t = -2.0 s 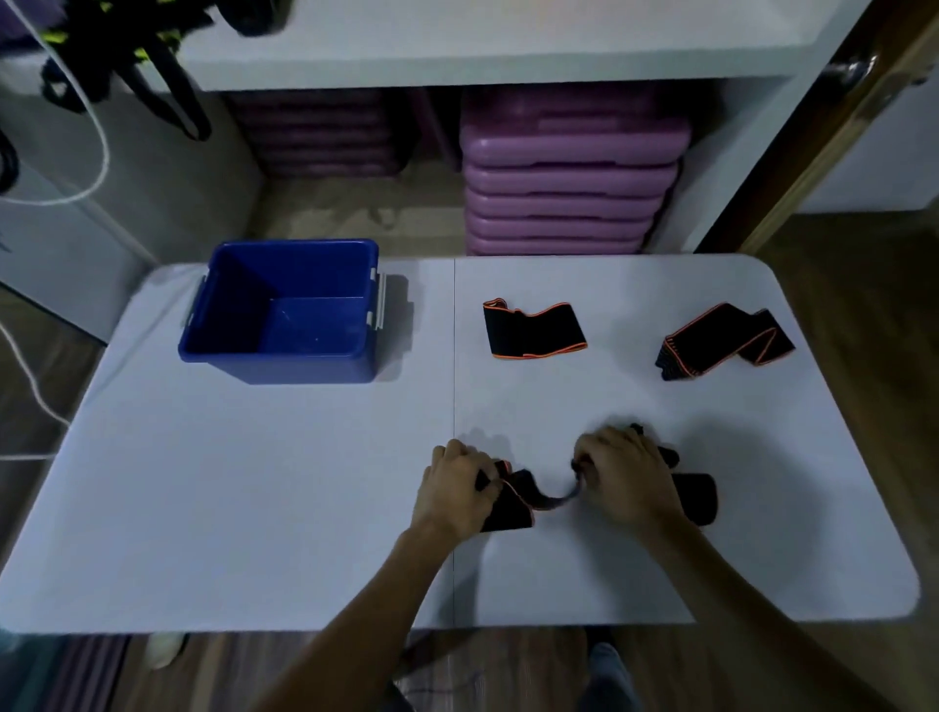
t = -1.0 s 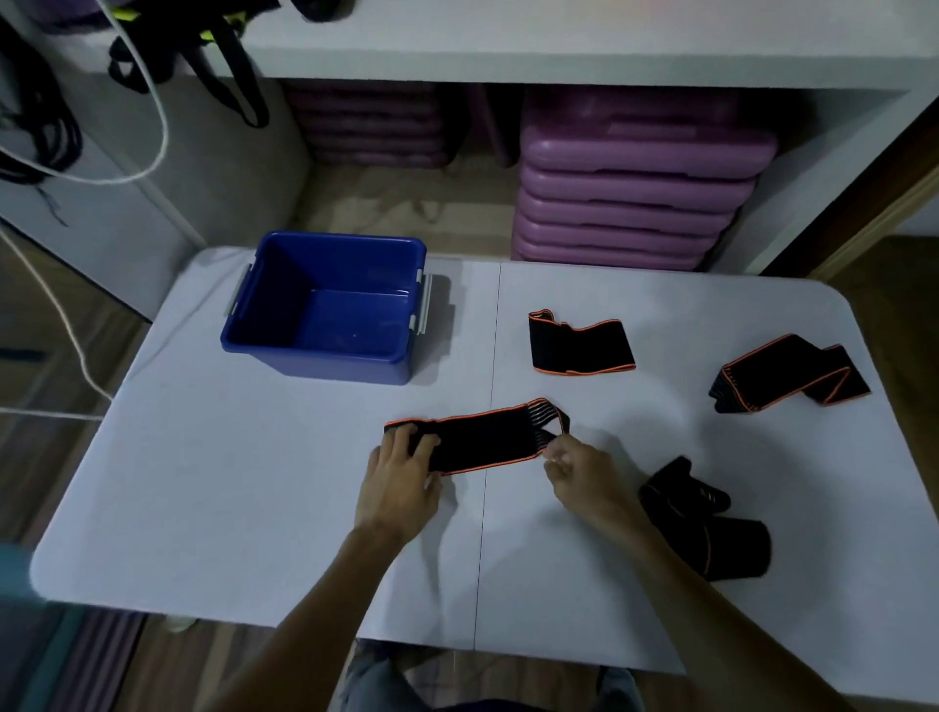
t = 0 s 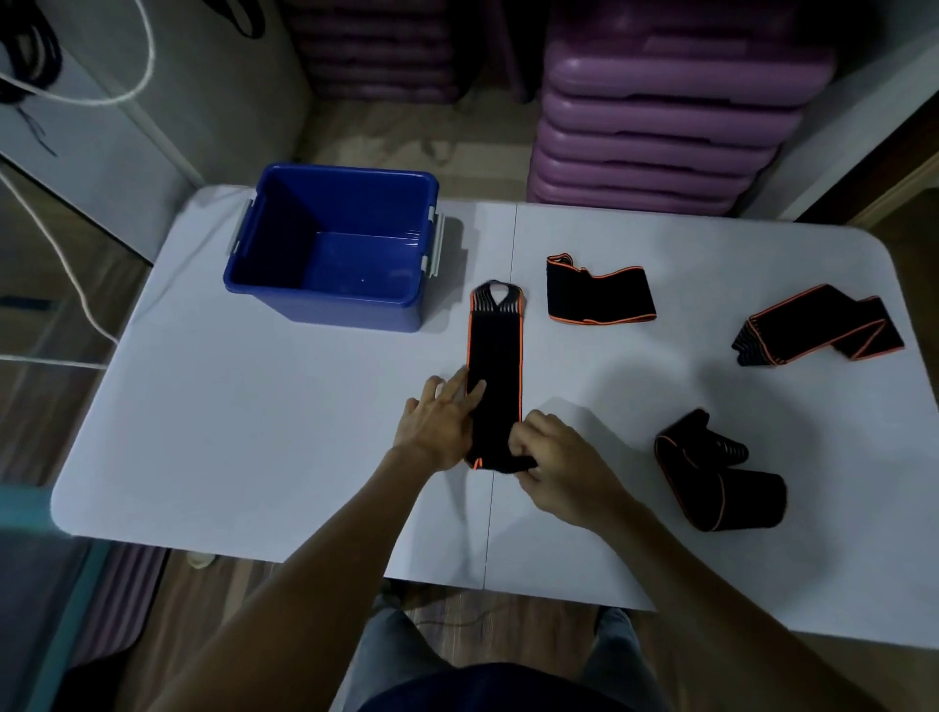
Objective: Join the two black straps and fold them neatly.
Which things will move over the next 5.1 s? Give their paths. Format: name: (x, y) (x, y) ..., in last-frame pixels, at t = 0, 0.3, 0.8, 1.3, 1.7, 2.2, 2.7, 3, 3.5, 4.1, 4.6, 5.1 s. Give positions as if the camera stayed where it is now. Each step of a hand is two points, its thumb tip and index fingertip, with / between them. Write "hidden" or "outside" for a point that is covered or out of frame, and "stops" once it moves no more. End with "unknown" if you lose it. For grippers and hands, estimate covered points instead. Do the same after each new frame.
black strap with orange trim: (600, 295) (600, 295) (591, 282) (575, 300) (543, 355) (524, 349) (522, 390) (505, 405) (504, 397) (498, 363) (500, 356) (501, 366)
left hand: (470, 419)/(482, 375) (492, 417)/(483, 359) (514, 355)/(506, 326) (562, 289)/(559, 322) (511, 327)/(514, 328) (506, 301)/(504, 294) (502, 320)/(480, 288) (480, 359)/(465, 322) (478, 316)/(472, 310) (469, 286)/(472, 285) (470, 289)/(467, 293) (474, 411)/(474, 425)
right hand: (528, 473)/(523, 458) (537, 523)/(527, 508) (607, 322)/(610, 280) (607, 341)/(589, 320) (548, 436)/(540, 415) (537, 414)/(531, 395) (523, 408)/(522, 401) (537, 427)/(542, 427) (525, 326)/(528, 319) (522, 286)/(516, 283) (523, 285)/(531, 283) (546, 418)/(550, 428)

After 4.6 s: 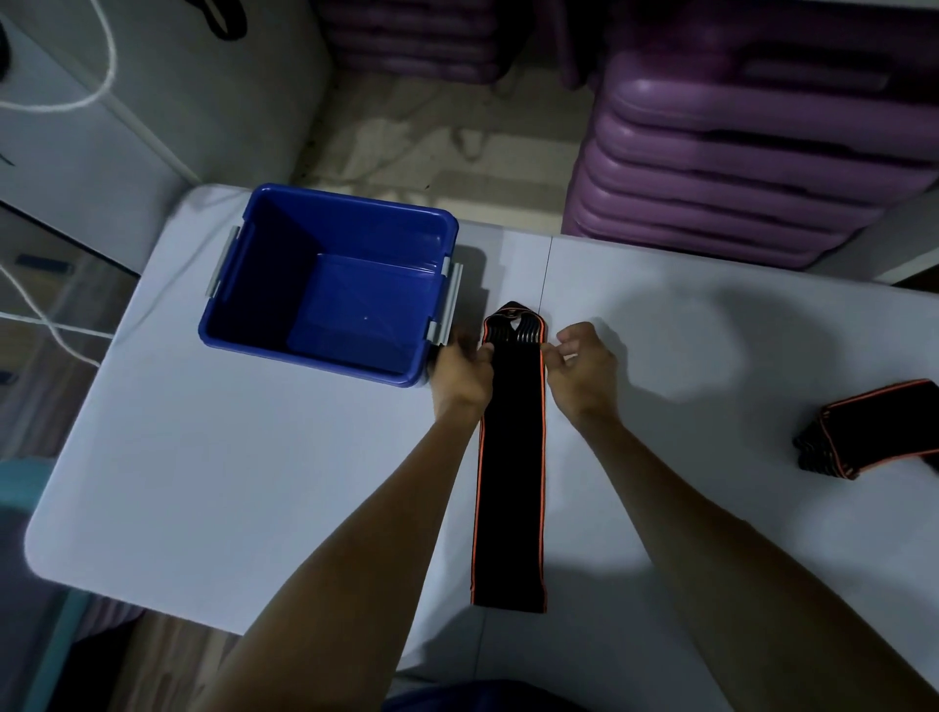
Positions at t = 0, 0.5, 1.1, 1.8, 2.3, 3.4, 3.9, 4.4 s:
black strap with orange trim: (512, 454) (512, 454) (515, 449) (515, 464) (512, 466) (512, 440) (511, 427) (511, 420)
black strap with orange trim: (512, 460) (512, 462) (513, 475) (513, 495) (510, 497) (511, 460) (510, 443) (510, 433)
left hand: (486, 346)/(483, 349) (478, 496)/(476, 513) (477, 557)/(481, 561) (489, 641)/(499, 587) (497, 607)/(493, 568) (500, 559)/(507, 520) (499, 500)/(489, 483) (501, 500)/(496, 466)
right hand: (549, 346)/(558, 344) (559, 515)/(563, 529) (559, 583)/(546, 591) (529, 644)/(526, 585) (535, 606)/(527, 579) (532, 554)/(521, 535) (529, 511)/(531, 492) (525, 514)/(524, 482)

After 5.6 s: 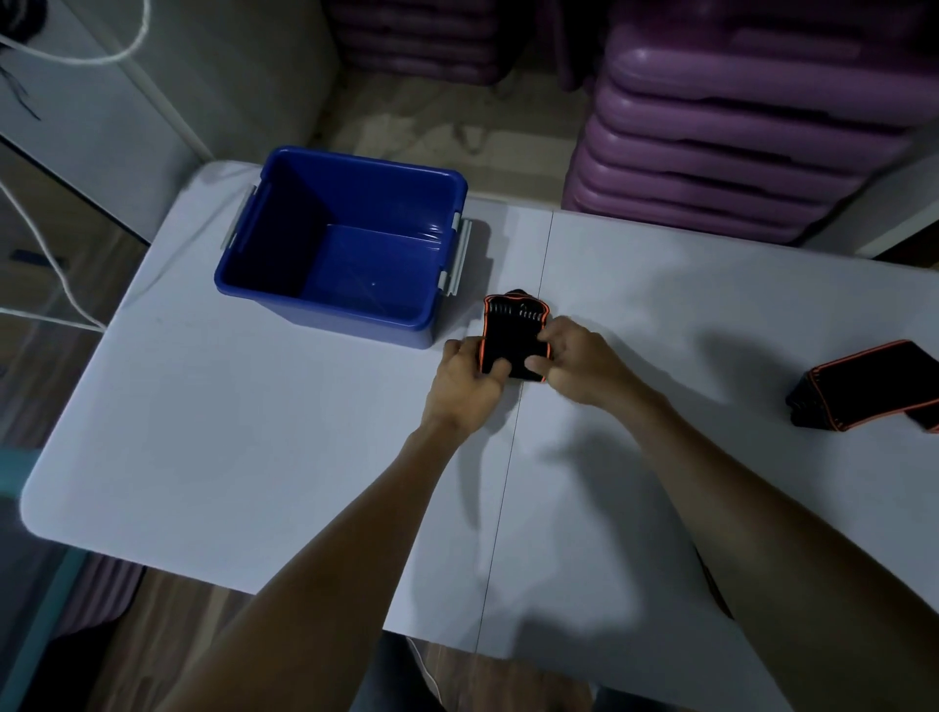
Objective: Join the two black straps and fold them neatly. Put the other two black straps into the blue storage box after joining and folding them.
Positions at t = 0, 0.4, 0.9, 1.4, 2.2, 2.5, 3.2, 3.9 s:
black strap with orange trim: (515, 339) (512, 347) (442, 408) (278, 437) (269, 441) stops
black strap with orange trim: (515, 339) (512, 347) (442, 408) (278, 437) (269, 441) stops
black strap with orange trim: (753, 538) (753, 538) (753, 538) (753, 538) (753, 538) (753, 538) (703, 512) (665, 430)
left hand: (501, 358)/(491, 350) (500, 338)/(479, 348) (421, 405)/(400, 405) (242, 450)/(239, 453) (347, 415)/(315, 380) (599, 457)/(590, 441) (695, 473)/(698, 448) (659, 466)/(663, 425)
right hand: (532, 360)/(539, 344) (526, 345)/(533, 343) (451, 420)/(452, 404) (280, 447)/(281, 420) (383, 436)/(387, 417) (678, 485)/(669, 474) (760, 555)/(829, 509) (657, 507)/(718, 500)

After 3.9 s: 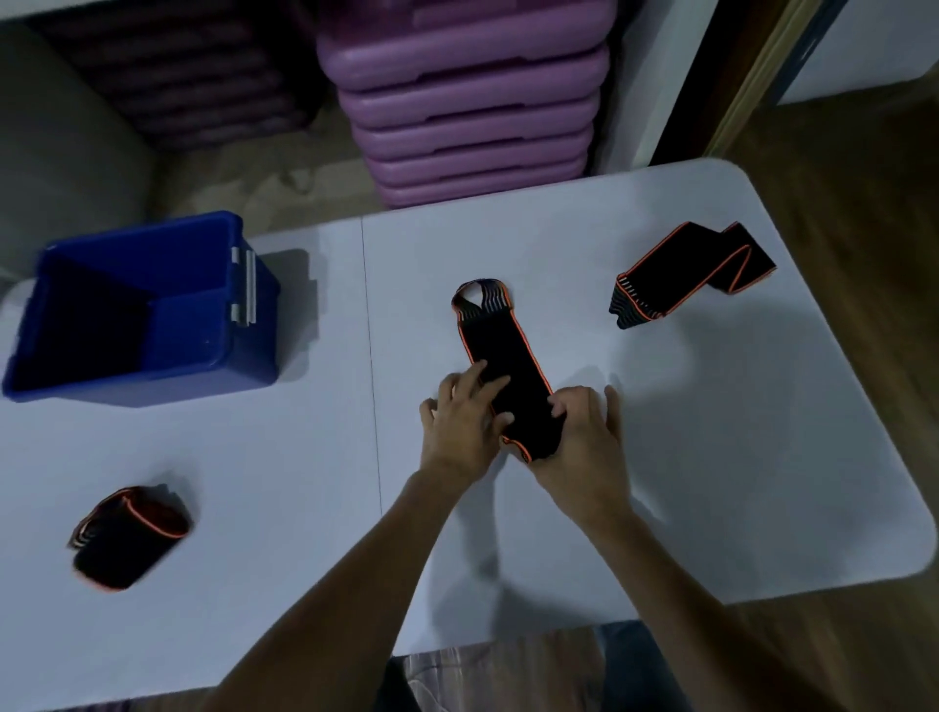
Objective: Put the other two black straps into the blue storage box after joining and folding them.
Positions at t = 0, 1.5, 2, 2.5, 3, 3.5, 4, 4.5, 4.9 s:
black strap with orange trim: (687, 267) (673, 269) (638, 279) (630, 298) (546, 324) (490, 371) (510, 391) stops
left hand: (508, 409)/(504, 371) (648, 298)/(606, 310) (644, 250)/(634, 249) (644, 296)/(619, 284) (580, 386)/(599, 389) (501, 431)/(487, 436) (458, 291)/(445, 290) (455, 264)/(454, 271) (450, 249)/(440, 254)
right hand: (506, 446)/(554, 418) (698, 321)/(694, 308) (669, 285)/(649, 221) (689, 239)/(699, 260) (607, 214)/(587, 208) (506, 292)/(490, 293) (504, 275)/(495, 288) (497, 258)/(498, 264) (493, 246)/(505, 245)

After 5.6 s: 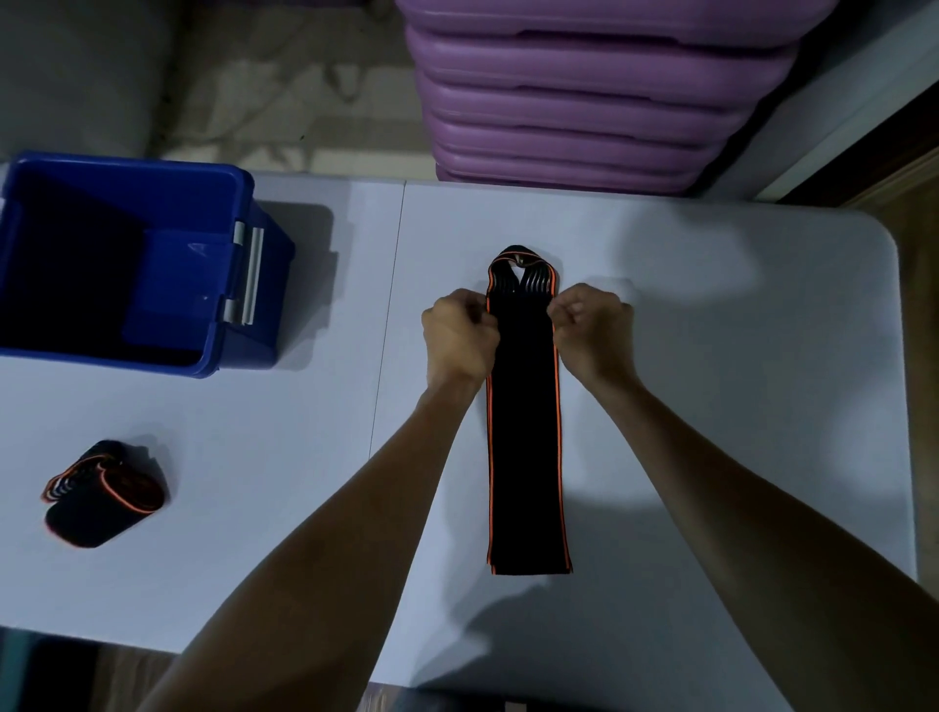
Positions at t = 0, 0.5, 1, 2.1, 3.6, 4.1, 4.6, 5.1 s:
black strap with orange trim: (525, 411) (525, 411) (525, 422) (525, 423) (519, 359) (522, 345) (526, 315) (526, 312)
black strap with orange trim: (525, 415) (524, 418) (524, 430) (526, 434) (519, 365) (522, 346) (526, 315) (526, 313)
left hand: (474, 320)/(491, 313) (474, 374)/(487, 361) (485, 496)/(499, 500) (514, 517)/(513, 498) (513, 431)/(502, 403) (509, 375)/(496, 357) (508, 324)/(489, 326) (503, 295)/(475, 335)
right hand: (563, 308)/(557, 314) (576, 375)/(558, 368) (584, 520)/(574, 537) (551, 547)/(550, 525) (539, 428)/(534, 404) (523, 421)/(537, 379) (535, 329)/(565, 318) (508, 355)/(543, 311)

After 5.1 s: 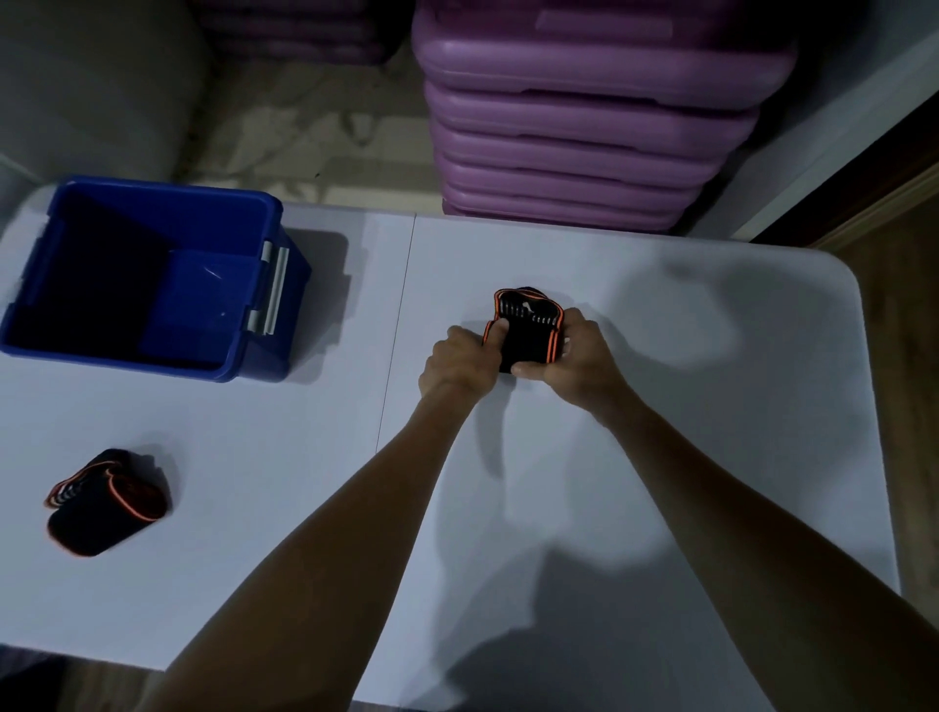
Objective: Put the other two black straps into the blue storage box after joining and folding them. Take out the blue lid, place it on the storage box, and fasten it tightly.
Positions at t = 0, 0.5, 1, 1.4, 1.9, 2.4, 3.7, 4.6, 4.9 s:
black strap with orange trim: (107, 504) (107, 504) (107, 504) (107, 504) (107, 504) (85, 508) (168, 334) hidden hidden
black strap with orange trim: (107, 504) (107, 504) (107, 504) (107, 504) (107, 504) (85, 508) (168, 334) hidden hidden
black strap with orange trim: (527, 332) (447, 361) (116, 297) (182, 319) (168, 330) (171, 335) hidden hidden hidden
black strap with orange trim: (527, 332) (447, 361) (116, 297) (182, 319) (168, 330) (171, 335) hidden hidden hidden
left hand: (505, 315)/(478, 354) (440, 364)/(455, 364) (143, 281)/(154, 280) (202, 317)/(209, 309) (166, 304)/(169, 286) (45, 518)/(50, 540) (160, 295)/(158, 296) unknown
right hand: (509, 371)/(542, 332) (468, 369)/(485, 350) (181, 261)/(183, 267) (224, 297)/(227, 293) (199, 299)/(203, 274) (73, 490)/(67, 447) (172, 332)/(173, 336) unknown

